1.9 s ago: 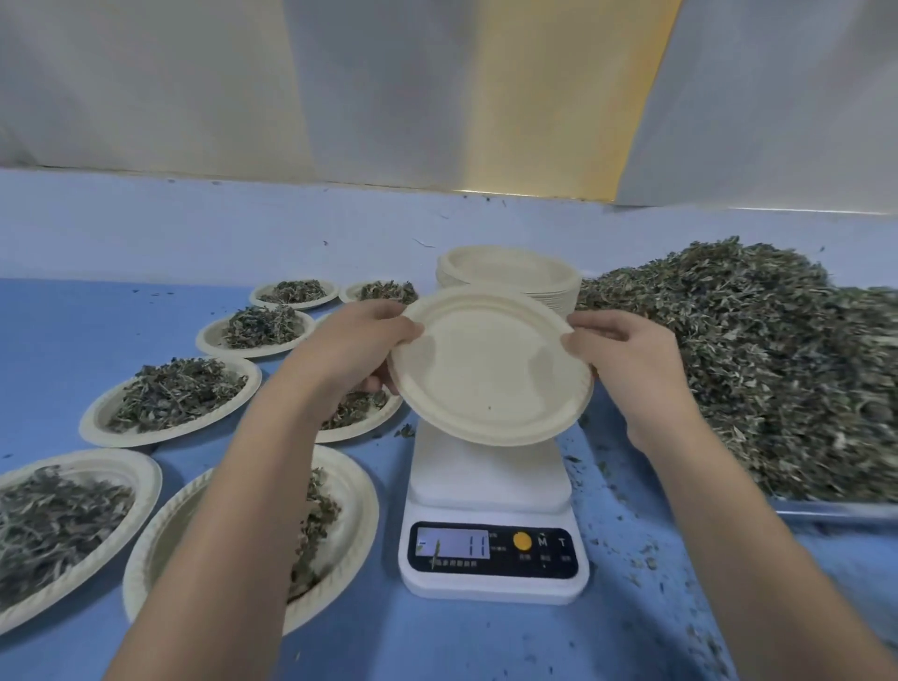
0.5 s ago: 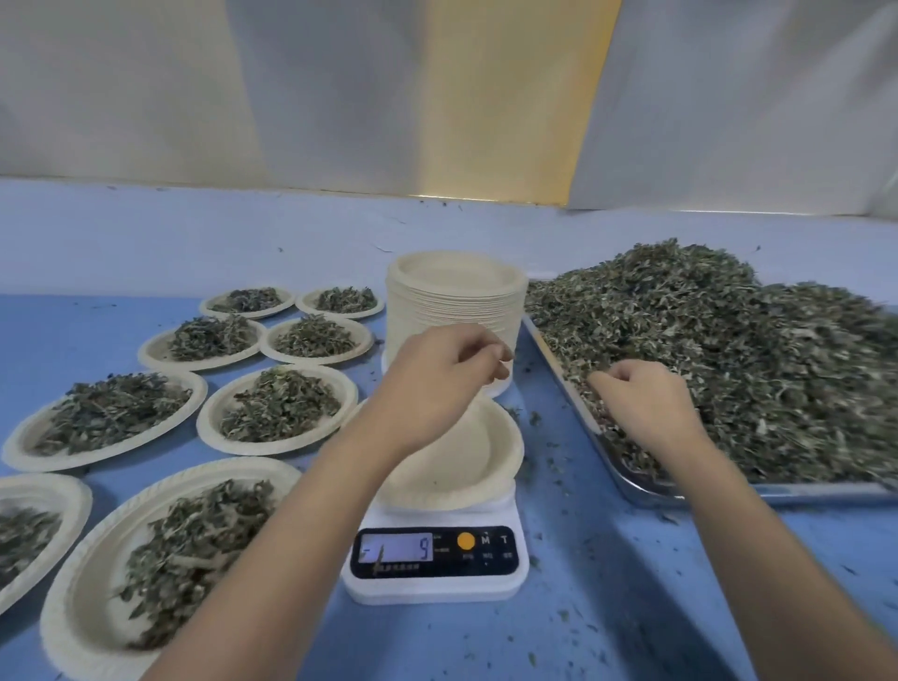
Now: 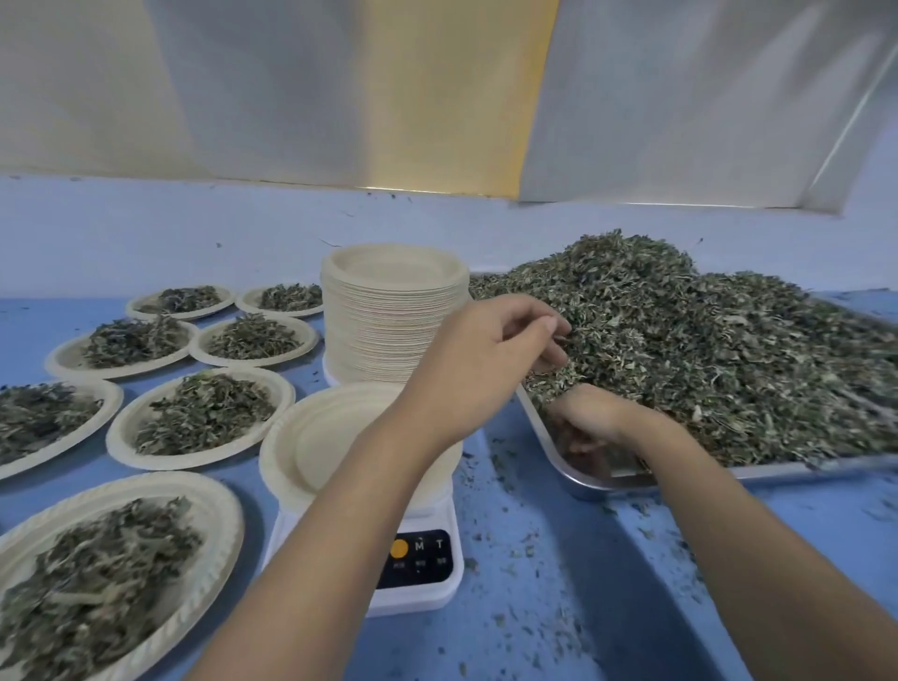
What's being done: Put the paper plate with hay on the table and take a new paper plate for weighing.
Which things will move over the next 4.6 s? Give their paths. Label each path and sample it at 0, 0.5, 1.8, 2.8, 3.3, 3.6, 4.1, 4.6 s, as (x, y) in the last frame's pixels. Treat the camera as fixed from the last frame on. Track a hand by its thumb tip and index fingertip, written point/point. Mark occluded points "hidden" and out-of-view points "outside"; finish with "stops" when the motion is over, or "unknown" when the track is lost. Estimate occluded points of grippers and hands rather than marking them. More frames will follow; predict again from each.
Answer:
portion of dried hay: hidden hidden hidden (562, 363) (522, 301) (355, 340) (322, 417) (326, 461)
left hand: (547, 320)/(572, 334) (498, 300)/(526, 310) (482, 300)/(507, 309) (481, 313)/(507, 325) (395, 325)/(415, 337) (294, 307)/(327, 325) (286, 307)/(310, 306) (322, 319)/(353, 326)
right hand: (555, 420)/(558, 450) (536, 361)/(535, 350) (521, 377)/(518, 351) (569, 346)/(560, 352) (553, 300)/(533, 276) (411, 301)/(395, 318) (339, 371)/(348, 375) (390, 306)/(383, 311)

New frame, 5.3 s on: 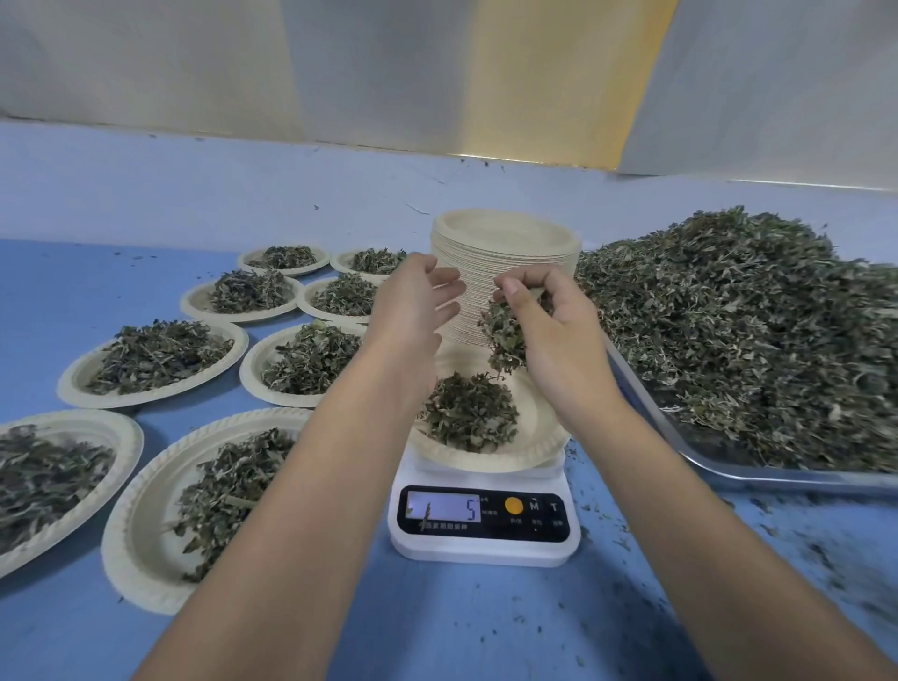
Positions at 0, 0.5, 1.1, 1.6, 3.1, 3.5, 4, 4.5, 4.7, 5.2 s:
small clump of dried hay: (507, 331) (493, 327) (486, 312) (479, 319) (421, 338) (439, 341) (464, 339) (457, 343) (455, 339) (449, 331)
left hand: (431, 264)/(469, 272) (417, 270)/(454, 274) (477, 282)/(502, 288) (477, 290)/(503, 288) (424, 309)/(428, 303) (426, 309)/(454, 306) (458, 275)/(486, 293) (448, 307)/(469, 307) (446, 306)/(469, 301) (441, 301)/(466, 300)
right hand: (509, 278)/(497, 279) (501, 295)/(480, 293) (505, 281)/(483, 270) (488, 294)/(465, 287) (488, 376)/(478, 367) (501, 289)/(497, 269) (458, 318)/(445, 302) (450, 322)/(441, 307) (450, 323)/(440, 306) (456, 315)/(447, 300)

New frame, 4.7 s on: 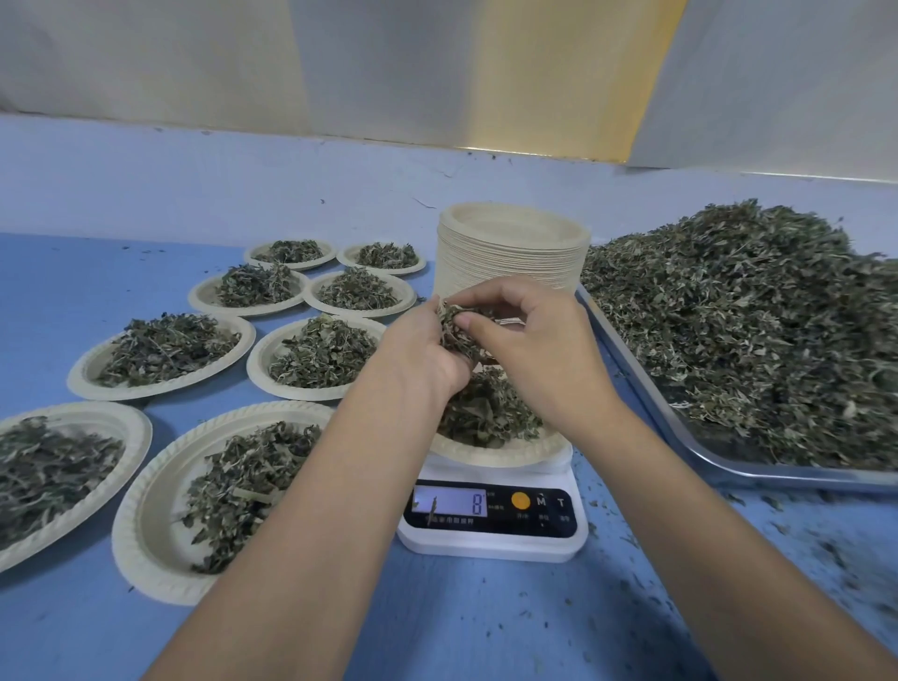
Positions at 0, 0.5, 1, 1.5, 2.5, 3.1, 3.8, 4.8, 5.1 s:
small clump of dried hay: (462, 333) (456, 325) (446, 321) (436, 319) (612, 319) (712, 383) hidden hidden hidden
left hand: (452, 299)/(476, 295) (448, 295)/(473, 294) (437, 301)/(460, 283) (422, 302)/(445, 284) (585, 297)/(595, 290) (689, 289)/(736, 326) (746, 287)/(716, 303) (532, 286)/(557, 268) (410, 305)/(436, 281)
right hand: (457, 316)/(447, 300) (463, 309)/(454, 293) (482, 298)/(477, 281) (493, 295)/(493, 291) (636, 315)/(624, 295) (753, 370)/(730, 352) (721, 353)/(735, 324) (594, 306)/(572, 288) (564, 333)/(549, 311)

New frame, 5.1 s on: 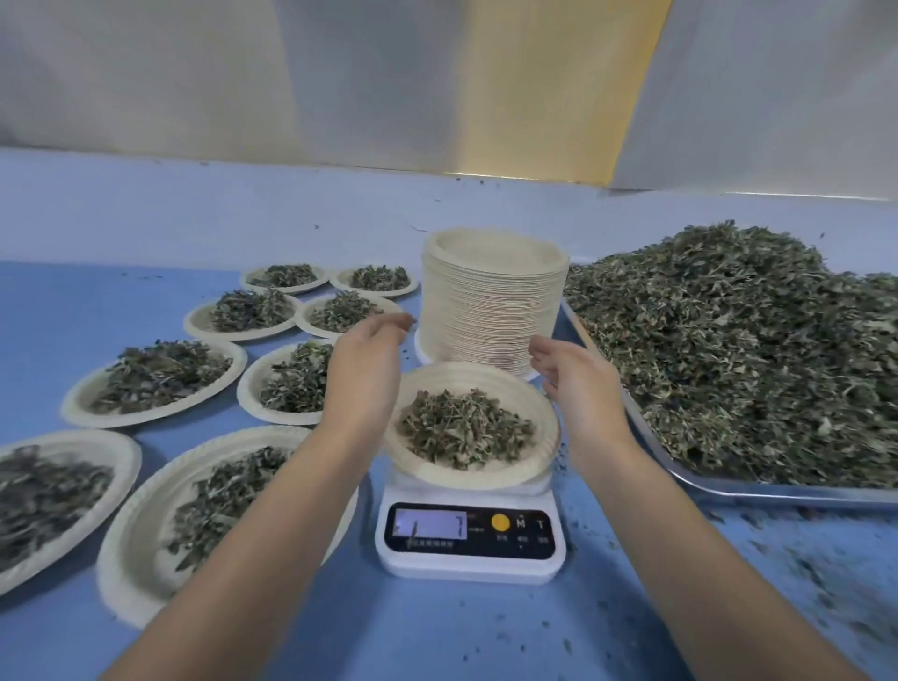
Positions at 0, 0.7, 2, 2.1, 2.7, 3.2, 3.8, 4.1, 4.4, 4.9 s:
beige paper plate: (470, 424) (467, 415) (228, 291) (219, 278) (182, 281) (190, 266) (190, 278) stops
portion of dried hay: (464, 427) (464, 417) (230, 295) (223, 281) (189, 284) (199, 268) (198, 277) stops
left hand: (393, 331)/(418, 307) (384, 361)/(396, 335) (150, 300)/(151, 297) (151, 290)/(147, 288) (170, 297)/(154, 305) (202, 272)/(202, 286) (341, 235)/(360, 215) (384, 257)/(406, 240) (372, 281)/(391, 262) (407, 281)/(428, 264)
right hand: (544, 355)/(528, 334) (540, 368)/(518, 344) (295, 300)/(293, 291) (284, 286)/(286, 277) (283, 264)/(287, 270) (300, 265)/(295, 260) (348, 226)/(333, 218) (463, 241)/(458, 238) (483, 268)/(464, 259) (487, 261)/(464, 255)

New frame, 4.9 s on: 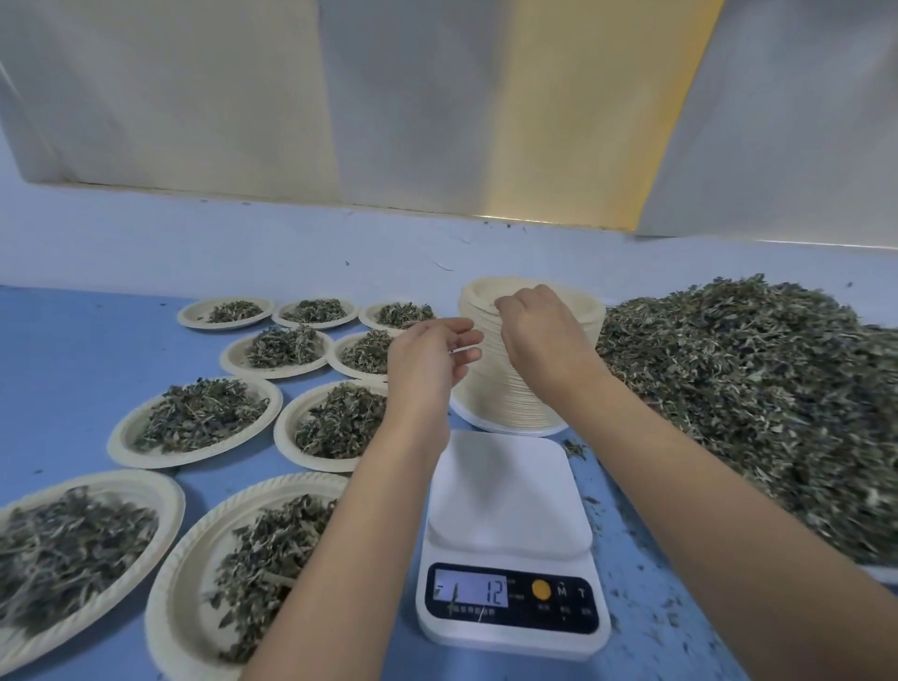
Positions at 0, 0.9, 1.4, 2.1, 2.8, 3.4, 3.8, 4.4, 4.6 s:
beige paper plate: (532, 302) (515, 399) (503, 472) (507, 482) stops
left hand: (450, 336)/(472, 322) (421, 403)/(443, 375) (416, 417)/(414, 451) (530, 365)/(547, 370) (613, 379)/(653, 387) (642, 373)/(682, 386) (632, 381)/(669, 394) (631, 388)/(667, 401) (628, 389)/(664, 402)
right hand: (524, 316)/(501, 308) (598, 381)/(609, 340) (587, 428)/(564, 465) (670, 417)/(650, 400) (659, 458)/(698, 439) (655, 437)/(710, 387) (654, 420)/(676, 389) (650, 437)/(650, 415) (652, 440)/(655, 433)

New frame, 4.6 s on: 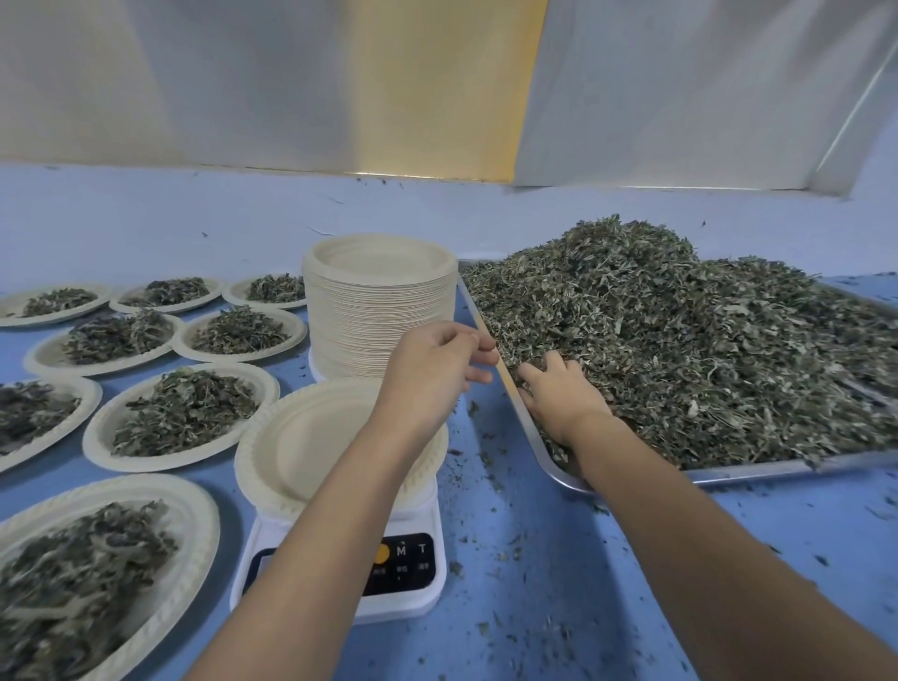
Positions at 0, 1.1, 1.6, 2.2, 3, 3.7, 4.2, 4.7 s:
handful of dried hay: (547, 368) (409, 324) (309, 362) (310, 374) (313, 389) (275, 376) stops
left hand: (468, 335)/(499, 343) (356, 323)/(418, 345) (294, 309)/(332, 337) (288, 321)/(325, 350) (256, 335)/(283, 350) (226, 321)/(239, 331) stops
right hand: (520, 385)/(526, 378) (438, 263)/(416, 268) (307, 331)/(300, 349) (298, 346)/(290, 352) (341, 317)/(336, 331) (369, 349)/(339, 336) (361, 338)/(332, 324) (349, 335)/(321, 326)

